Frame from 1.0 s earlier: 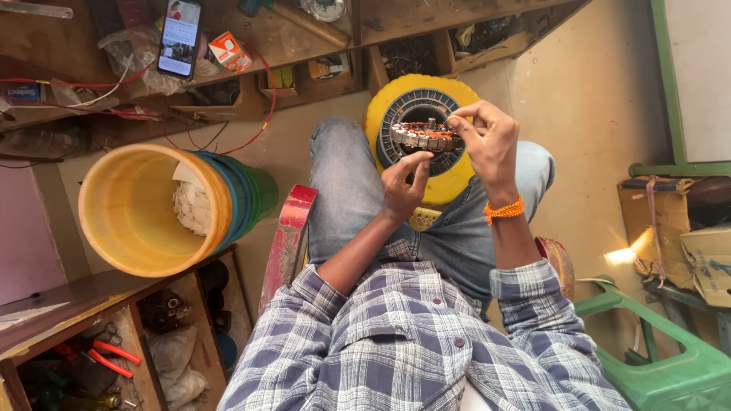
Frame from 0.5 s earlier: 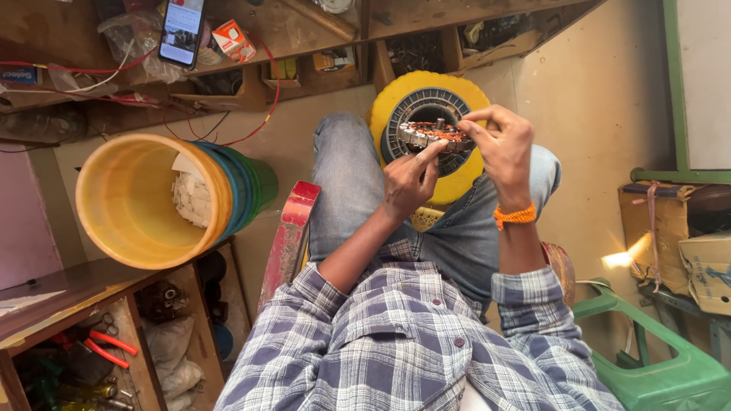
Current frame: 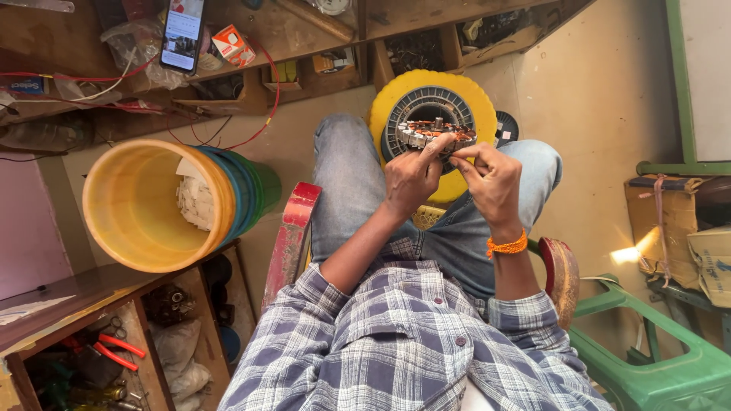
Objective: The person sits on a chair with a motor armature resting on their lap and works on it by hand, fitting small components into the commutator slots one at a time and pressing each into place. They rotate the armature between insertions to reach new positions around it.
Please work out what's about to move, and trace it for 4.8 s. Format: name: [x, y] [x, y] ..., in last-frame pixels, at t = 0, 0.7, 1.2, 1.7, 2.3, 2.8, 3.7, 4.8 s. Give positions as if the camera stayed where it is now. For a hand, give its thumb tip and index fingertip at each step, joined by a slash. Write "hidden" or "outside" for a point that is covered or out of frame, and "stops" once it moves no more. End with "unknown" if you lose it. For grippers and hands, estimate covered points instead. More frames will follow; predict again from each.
left hand: [434, 155]/[450, 131] [428, 153]/[423, 151] [435, 154]/[430, 156] [434, 156]/[430, 156] [446, 171]/[446, 162] [434, 152]/[431, 154] [437, 153]/[435, 154] [435, 150]/[429, 156]
right hand: [455, 158]/[459, 154] [464, 171]/[465, 166] [455, 101]/[456, 100] [468, 171]/[466, 167] [449, 188]/[449, 184] [443, 121]/[444, 118] [448, 164]/[453, 165] [447, 121]/[446, 117]

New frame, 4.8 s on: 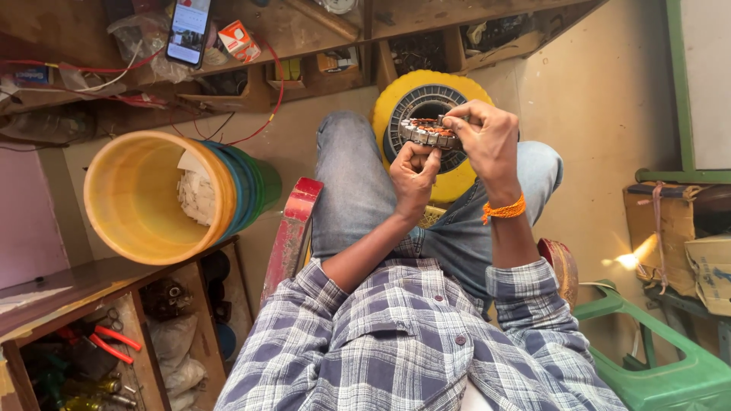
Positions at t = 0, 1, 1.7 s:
left hand: [438, 148]/[432, 154] [445, 168]/[452, 160] [437, 155]/[434, 155]
right hand: [451, 119]/[451, 115] [450, 177]/[454, 174] [444, 136]/[449, 133]

